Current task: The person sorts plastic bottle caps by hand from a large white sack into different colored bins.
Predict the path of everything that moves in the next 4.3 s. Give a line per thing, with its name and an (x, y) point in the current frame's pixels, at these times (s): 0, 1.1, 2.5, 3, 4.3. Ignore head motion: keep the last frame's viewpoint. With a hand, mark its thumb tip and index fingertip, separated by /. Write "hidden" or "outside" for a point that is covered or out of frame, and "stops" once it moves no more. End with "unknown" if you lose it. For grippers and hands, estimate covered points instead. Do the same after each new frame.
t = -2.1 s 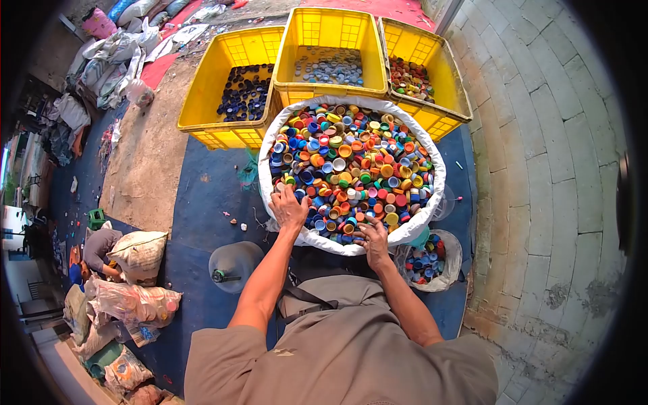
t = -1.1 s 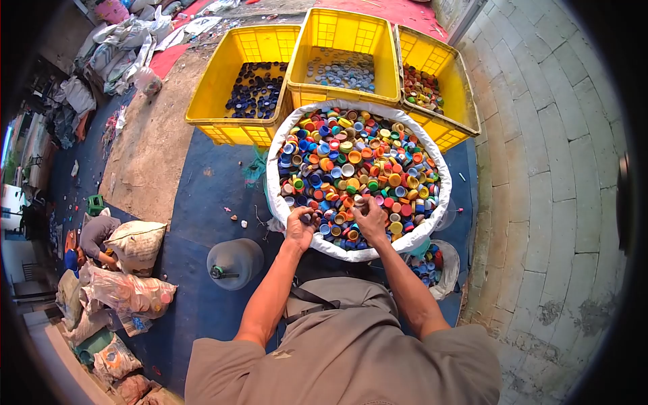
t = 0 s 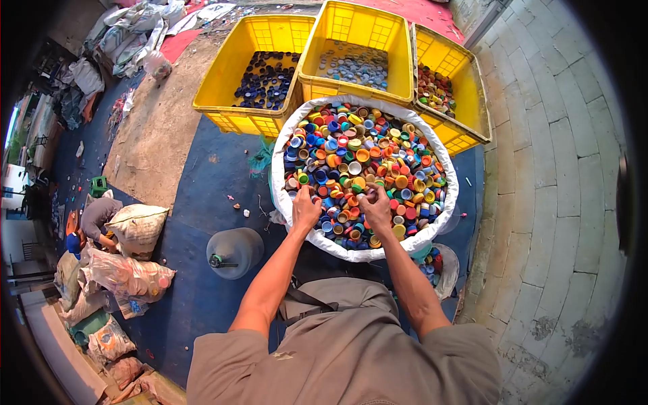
bunch of pale blue bottle caps: hidden (353, 228) hidden hidden (380, 204)
bunch of pale blue bottle caps: hidden (370, 215) (382, 221) (413, 230) (404, 232)
left hand: (319, 200)/(312, 190) (364, 209)/(367, 210) (359, 215)/(358, 214) (383, 212)/(378, 208) (373, 196)/(381, 193)
right hand: (361, 197)/(368, 186) (361, 224)/(369, 204) (376, 224)/(383, 208) (421, 230)/(412, 219) (414, 240)/(406, 219)

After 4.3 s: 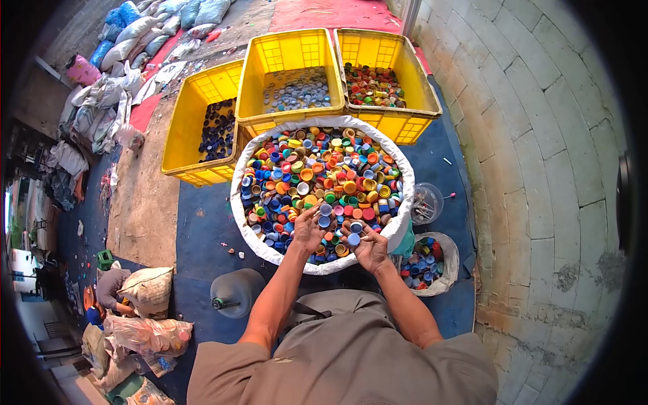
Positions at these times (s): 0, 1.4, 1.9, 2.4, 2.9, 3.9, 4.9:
left hand: (314, 209)/(324, 204) outside (215, 349)/(221, 345) (215, 271)/(221, 280) (296, 236)/(288, 229) (274, 234)/(278, 232) (284, 237)/(276, 235)
right hand: (365, 238)/(354, 221) (333, 219)/(335, 206) (312, 225)/(311, 210) (309, 224)/(306, 210) (348, 241)/(344, 226) (319, 241)/(318, 227) (317, 232)/(315, 211)

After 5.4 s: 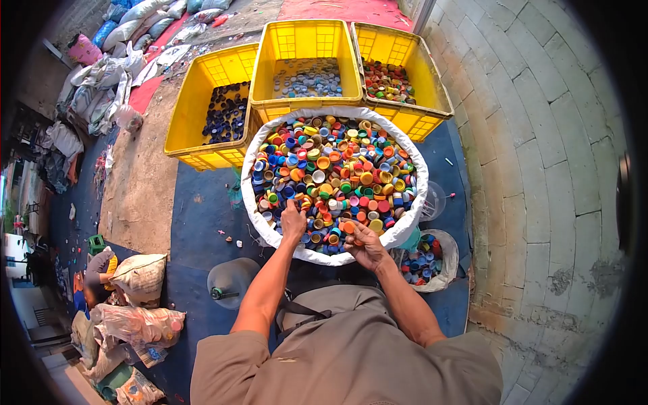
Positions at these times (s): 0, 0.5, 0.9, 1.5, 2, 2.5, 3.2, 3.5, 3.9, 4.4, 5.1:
bunch of orange bottle caps: (349, 229) (360, 220) (363, 228) hidden hidden hidden hidden hidden hidden hidden hidden
bunch of red-orange bottle caps: hidden (304, 215) (331, 225) hidden hidden hidden hidden hidden hidden hidden hidden
bunch of green bottle caps: hidden hidden hidden hidden hidden hidden (330, 207) (350, 234) (360, 249) (353, 220) (344, 187)
bunch of green bottle caps: hidden hidden hidden hidden hidden hidden hidden hidden hidden (313, 199) (280, 231)
left hand: (303, 211)/(296, 205) (304, 213)/(307, 208) (328, 217)/(334, 213) (365, 75)/(368, 87) (285, 219)/(293, 228) (294, 236)/(298, 240) (298, 219)/(290, 212) (306, 202)/(300, 187) (315, 195)/(306, 181) (317, 201)/(309, 194) (269, 219)/(282, 219)
right hand: (357, 226)/(347, 220) (369, 213)/(355, 204) (375, 228)/(366, 218) (449, 137)/(441, 125) (369, 225)/(371, 216) (330, 204)/(334, 188) (330, 210)/(337, 197) (359, 231)/(351, 222) (365, 242)/(358, 238) (357, 220)/(359, 226) (339, 189)/(352, 185)

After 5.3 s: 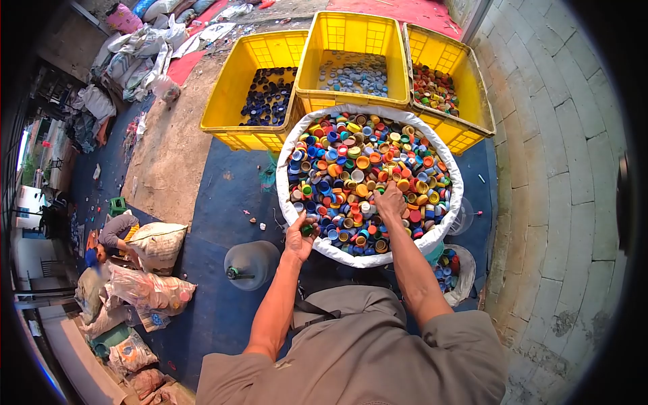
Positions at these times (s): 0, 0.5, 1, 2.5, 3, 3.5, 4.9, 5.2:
bunch of green bottle caps: (378, 197) (373, 215) (367, 233) (418, 221) hidden hidden hidden hidden
bunch of green bottle caps: (307, 230) (306, 208) (306, 188) (394, 207) hidden hidden hidden hidden
left hand: (302, 212)/(310, 216) (302, 194)/(294, 188) (303, 191)/(298, 185) (392, 195)/(401, 198) (396, 138)/(403, 139) (341, 219)/(345, 223) (344, 228)/(338, 219) (351, 217)/(348, 200)
right hand: (377, 191)/(389, 189) (371, 220)/(381, 209) (366, 236)/(374, 225) (430, 223)/(420, 212) (465, 197)/(460, 182) (395, 237)/(399, 230) (369, 231)/(371, 215) (393, 246)/(390, 231)

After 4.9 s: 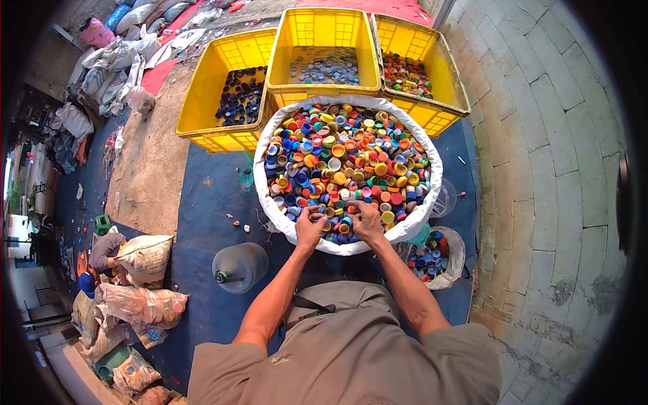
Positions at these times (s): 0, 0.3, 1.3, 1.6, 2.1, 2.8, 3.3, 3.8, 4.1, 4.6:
bunch of orange bottle caps: hidden (369, 229) hidden hidden hidden (396, 224) (398, 227) (419, 174) hidden hidden
bunch of red-orange bottle caps: hidden hidden (304, 226) (298, 243) (323, 230) (354, 214) (354, 216) (398, 165) hidden hidden
left hand: (326, 216)/(318, 208) (331, 206)/(326, 188) (297, 216)/(302, 217) (295, 227)/(299, 231) (336, 228)/(329, 227) (361, 219)/(352, 206) (355, 203)/(364, 204) (388, 144)/(402, 155) (361, 67)/(378, 81) (303, 214)/(309, 228)
right hand: (350, 217)/(351, 201) (376, 228)/(371, 215) (339, 202)/(343, 187) (334, 194)/(331, 179) (346, 189)/(349, 178) (402, 224)/(398, 215) (403, 222)/(397, 210) (431, 182)/(418, 167) (464, 146)/(458, 125) (377, 231)/(378, 223)

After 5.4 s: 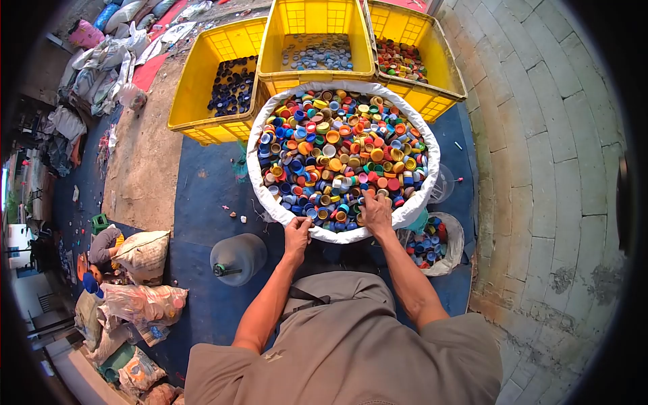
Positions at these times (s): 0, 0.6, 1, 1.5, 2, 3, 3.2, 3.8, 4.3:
bunch of light blue bottle caps: hidden hidden (374, 214) (396, 222) hidden hidden (346, 184) (358, 211) (344, 217)
bunch of gray-blue bottle caps: hidden hidden hidden hidden (309, 207) (304, 225) (305, 222) hidden hidden
left hand: (310, 218)/(311, 222) (312, 223)/(302, 214) (313, 218)/(306, 201) (316, 215)/(307, 197) (303, 194)/(309, 196) (303, 209)/(304, 211) (304, 206)/(304, 208) (278, 198)/(273, 192) (277, 193)/(273, 190)
right hand: (362, 208)/(364, 191) (362, 198)/(368, 186) (384, 210)/(378, 203) (399, 208)/(397, 208) (372, 208)/(376, 198) (349, 186)/(345, 170) (353, 186)/(353, 167) (361, 209)/(354, 200) (347, 216)/(339, 207)

